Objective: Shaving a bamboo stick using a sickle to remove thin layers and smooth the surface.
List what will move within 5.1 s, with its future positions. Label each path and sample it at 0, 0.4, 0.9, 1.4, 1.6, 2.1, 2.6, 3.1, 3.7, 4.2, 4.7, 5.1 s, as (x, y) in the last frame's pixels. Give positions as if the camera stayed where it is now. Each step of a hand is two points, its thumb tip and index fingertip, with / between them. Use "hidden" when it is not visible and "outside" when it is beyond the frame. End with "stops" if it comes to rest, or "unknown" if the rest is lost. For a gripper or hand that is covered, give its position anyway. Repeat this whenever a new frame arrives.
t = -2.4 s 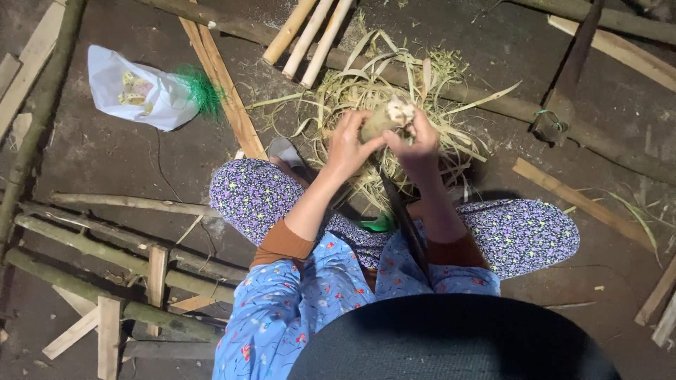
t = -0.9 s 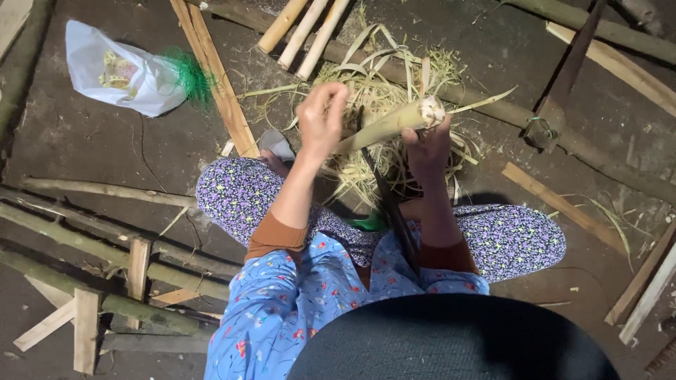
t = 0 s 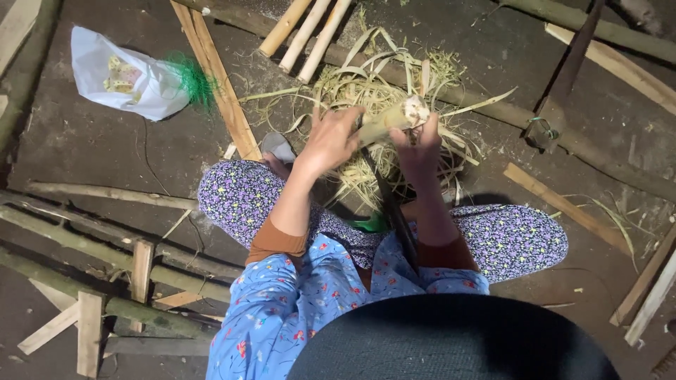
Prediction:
pale green shaved bamboo stick: (378, 127) (376, 122) (373, 123) (373, 113) (373, 115) (375, 121) (370, 124) (359, 121) (365, 116) (371, 115) (364, 113) (358, 117)
left hand: (357, 139)/(364, 110) (374, 146)/(370, 99) (379, 141)/(374, 114) (375, 132)/(366, 105) (374, 134)/(369, 108) (376, 138)/(372, 113) (375, 141)/(368, 115) (365, 139)/(362, 112) (370, 136)/(366, 109) (379, 137)/(367, 111) (371, 135)/(361, 106) (356, 139)/(364, 114)
right hand: (385, 125)/(404, 118) (378, 122)/(395, 121) (387, 130)/(398, 137) (389, 129)/(390, 125) (389, 126)/(390, 130) (396, 128)/(407, 120) (389, 129)/(410, 106) (399, 127)/(396, 127) (370, 130)/(385, 127) (380, 128)/(385, 129) (403, 124)/(397, 121) (372, 132)/(382, 115)

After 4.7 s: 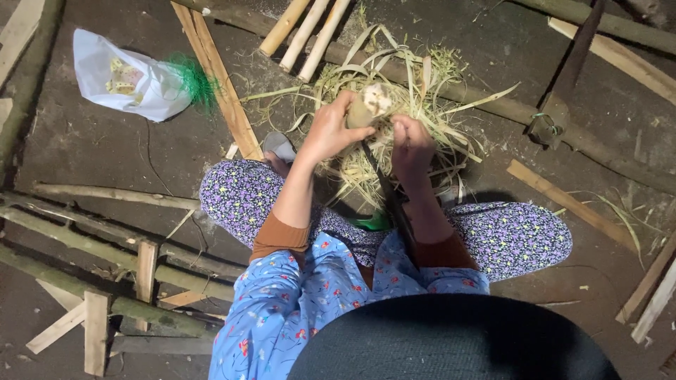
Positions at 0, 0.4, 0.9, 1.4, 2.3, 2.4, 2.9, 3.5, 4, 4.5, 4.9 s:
pale green shaved bamboo stick: (362, 111) (352, 116) (353, 110) (361, 106) (449, 31) (424, 10) outside outside (330, 30) stops
dark long-handled sickle: (393, 203) (393, 203) (393, 203) (393, 203) (393, 203) (393, 203) (350, 196) (357, 200) (366, 193) (371, 192) (400, 183)
left hand: (370, 133)/(359, 104) (355, 137)/(362, 112) (359, 135)/(361, 101) (373, 133)/(353, 101) (375, 168)/(369, 146) (362, 149)/(351, 127) (276, 81)/(267, 69) (287, 79)/(278, 69) (277, 89)/(273, 75) (286, 120)/(278, 108) (338, 117)/(328, 99)
right hand: (402, 122)/(396, 119) (371, 130)/(380, 113) (369, 127)/(370, 122) (351, 160)/(367, 131) (383, 122)/(394, 108) (372, 142)/(385, 119) (361, 177)/(370, 160) (357, 208)/(365, 188) (361, 205)/(368, 187) (369, 200)/(375, 180) (388, 191)/(393, 182)

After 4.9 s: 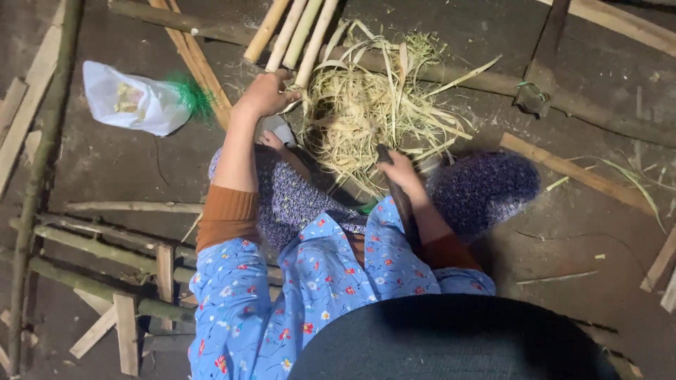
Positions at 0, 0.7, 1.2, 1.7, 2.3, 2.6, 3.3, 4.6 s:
dark long-handled sickle: (386, 158) (455, 110) (430, 114) (394, 143) (373, 100) (372, 99) (392, 123) (415, 118)
left hand: (299, 96)/(290, 80) (313, 100)/(305, 80) (307, 102)/(296, 84) (304, 104)/(295, 82) (305, 107)/(295, 90) stops
right hand: (372, 168)/(378, 159) (448, 119)/(466, 93) (420, 121)/(438, 93) (395, 167)/(399, 135) (364, 103)/(371, 75) (364, 99)/(369, 73) (390, 148)/(392, 115) (408, 124)/(420, 96)

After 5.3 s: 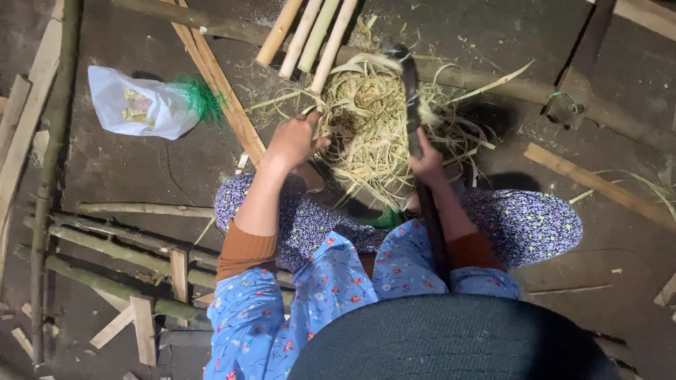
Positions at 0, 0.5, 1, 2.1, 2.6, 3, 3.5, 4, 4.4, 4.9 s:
dark long-handled sickle: (417, 148) (406, 197) (476, 165) (433, 156) (434, 151) (422, 184) (407, 197) (382, 208) (382, 210) (404, 192)
pile of bamboo shavings: (380, 125) (388, 128) (395, 130) (376, 133) (372, 132) (369, 131) (373, 134) (373, 133) (371, 133) (379, 122)
left hand: (327, 142)/(314, 123) (328, 143)/(317, 120) (338, 145)/(331, 120) (330, 145)/(323, 119) (330, 145)/(322, 121) (330, 145)/(320, 124) (326, 147)/(320, 123) (327, 149)/(319, 128) stops
right hand: (404, 160)/(413, 128) (408, 220)/(407, 191) (467, 186)/(480, 159) (436, 173)/(426, 149) (436, 171)/(428, 147) (412, 201)/(422, 170) (406, 217)/(407, 182) (381, 233)/(381, 193) (392, 227)/(382, 196) (408, 207)/(413, 180)

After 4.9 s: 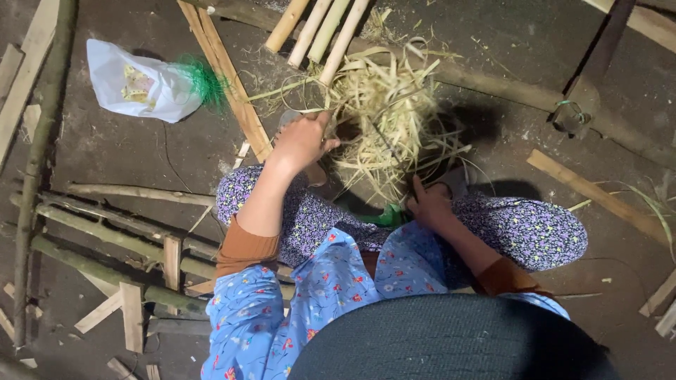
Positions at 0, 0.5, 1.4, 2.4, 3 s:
dark long-handled sickle: (408, 187) (410, 199) (449, 164) (400, 177) (406, 181)
right hand: (411, 202)/(418, 176) (404, 219)/(411, 181) (439, 186)/(458, 147) (396, 196)/(407, 166) (404, 204)/(413, 167)

